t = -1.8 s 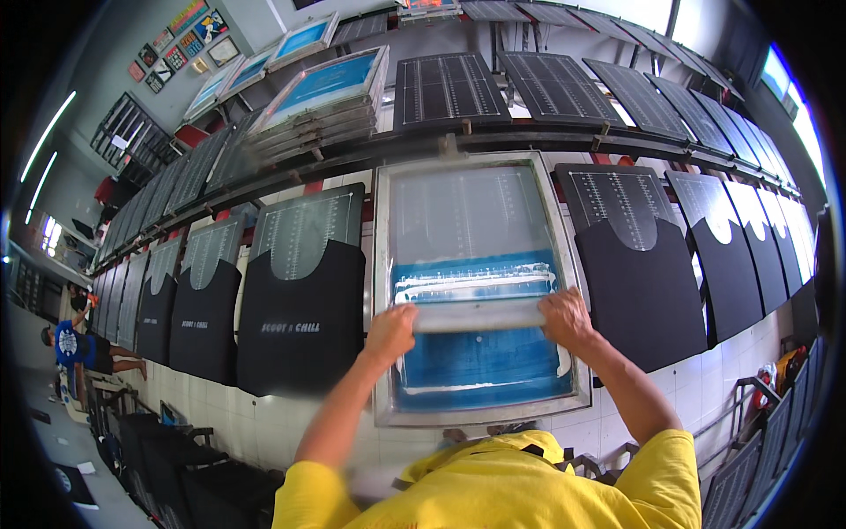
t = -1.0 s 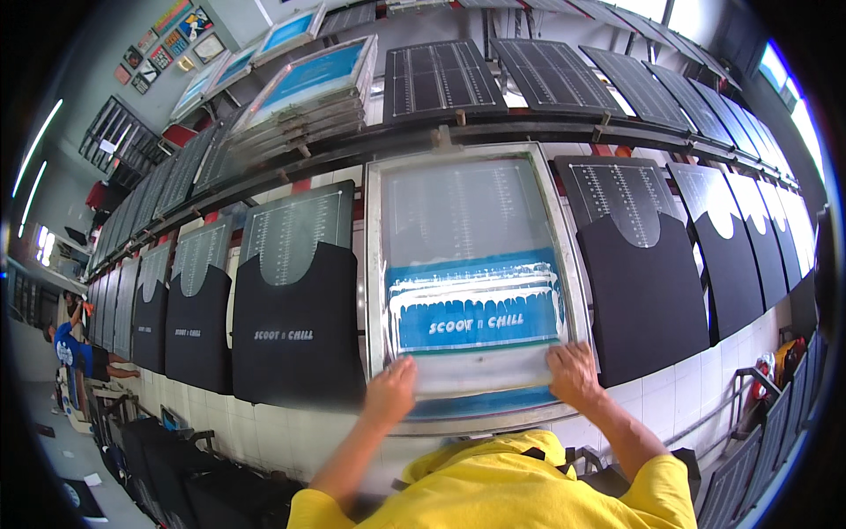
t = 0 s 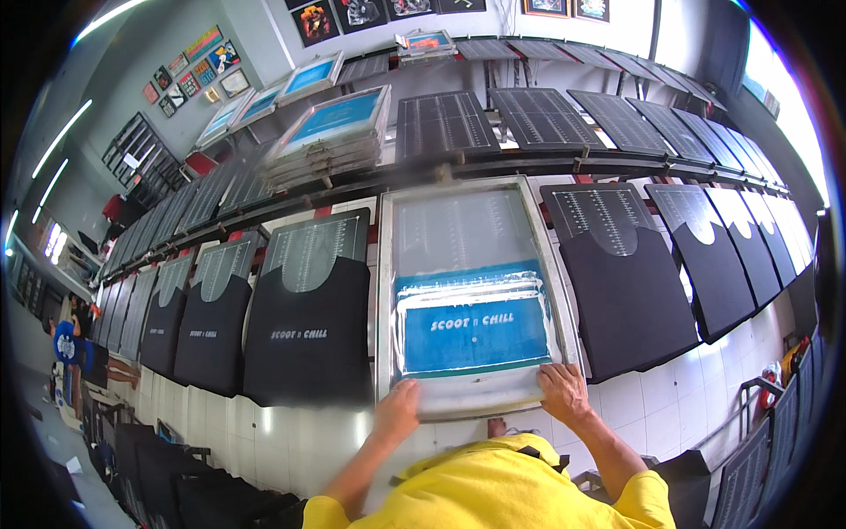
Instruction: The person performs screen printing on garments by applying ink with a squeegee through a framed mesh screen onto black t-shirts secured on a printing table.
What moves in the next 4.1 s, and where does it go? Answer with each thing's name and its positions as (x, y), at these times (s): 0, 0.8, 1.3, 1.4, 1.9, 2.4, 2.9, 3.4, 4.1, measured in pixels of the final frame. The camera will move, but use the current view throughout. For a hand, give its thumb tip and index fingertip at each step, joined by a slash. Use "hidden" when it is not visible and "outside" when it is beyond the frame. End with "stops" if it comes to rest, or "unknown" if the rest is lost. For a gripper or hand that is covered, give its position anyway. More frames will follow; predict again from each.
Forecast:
framed blue mesh printing screen: (469, 294) (468, 294) (469, 293) (469, 292) (470, 290) (475, 284) (488, 286) (503, 290) (500, 293)
wide squeegee with green blade: (477, 390) (477, 394) (476, 398) (475, 399) (473, 399) (477, 399) (494, 402) (508, 402) (505, 401)
left hand: (408, 405)/(416, 386) (374, 382)/(369, 375) (370, 378)/(372, 382) (369, 379)/(372, 383) (364, 379)/(367, 380) (367, 375)/(370, 376) (384, 375)/(385, 373) (398, 370)/(402, 376) (396, 373)/(398, 379)
right hand: (543, 394)/(541, 375) (575, 356)/(577, 343) (578, 342)/(576, 338) (576, 342)/(575, 338) (573, 341)/(571, 341) (579, 342)/(575, 346) (604, 349)/(598, 357) (618, 351)/(616, 354) (615, 348)/(611, 351)

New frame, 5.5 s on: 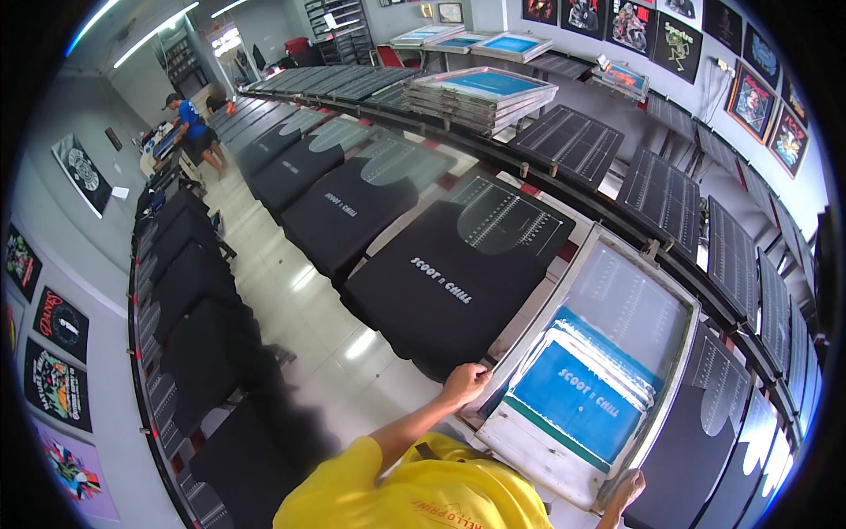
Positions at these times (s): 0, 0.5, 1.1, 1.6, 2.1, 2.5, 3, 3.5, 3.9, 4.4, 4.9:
wide squeegee with green blade: (543, 454) (546, 461) (555, 469) (546, 456) (543, 451) (540, 450) (546, 451) (552, 441) (598, 389) (611, 369) (570, 428)
left hand: (492, 374)/(485, 377) (495, 380)/(495, 372) (502, 392)/(505, 378) (504, 387)/(507, 373) (495, 375)/(496, 370) (482, 366)/(483, 360) (488, 399)/(489, 403) (521, 462)/(517, 474) (521, 461)/(503, 477) stops
right hand: (638, 472)/(631, 475) (640, 474)/(640, 479) (648, 489)/(640, 495) (636, 484)/(649, 483) (625, 472)/(633, 470) (635, 466)/(640, 457) (557, 481)/(571, 460) (562, 463)/(572, 449) (604, 410)/(615, 401) (620, 390)/(627, 377) (576, 447)/(588, 439)

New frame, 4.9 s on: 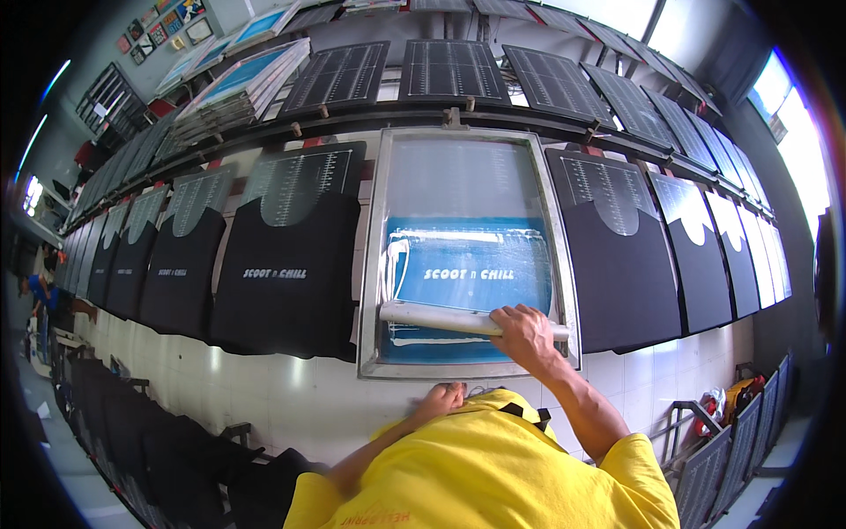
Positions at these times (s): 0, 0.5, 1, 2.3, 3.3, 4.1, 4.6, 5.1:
wide squeegee with green blade: (472, 321) (463, 244) (473, 317) (473, 320) (469, 351) stops
left hand: (458, 381)/(455, 403) (461, 381)/(458, 402) (460, 382)/(454, 405) (461, 380)/(457, 402) (466, 393)/(460, 402) (357, 332)/(355, 324) (357, 334)/(354, 325) (392, 376)/(387, 347)
right hand: (493, 334)/(498, 319) (483, 256)/(482, 241) (499, 332)/(499, 317) (503, 335)/(501, 315) (508, 362)/(517, 337) (572, 321)/(571, 313) (571, 322)/(570, 314) (537, 366)/(544, 334)

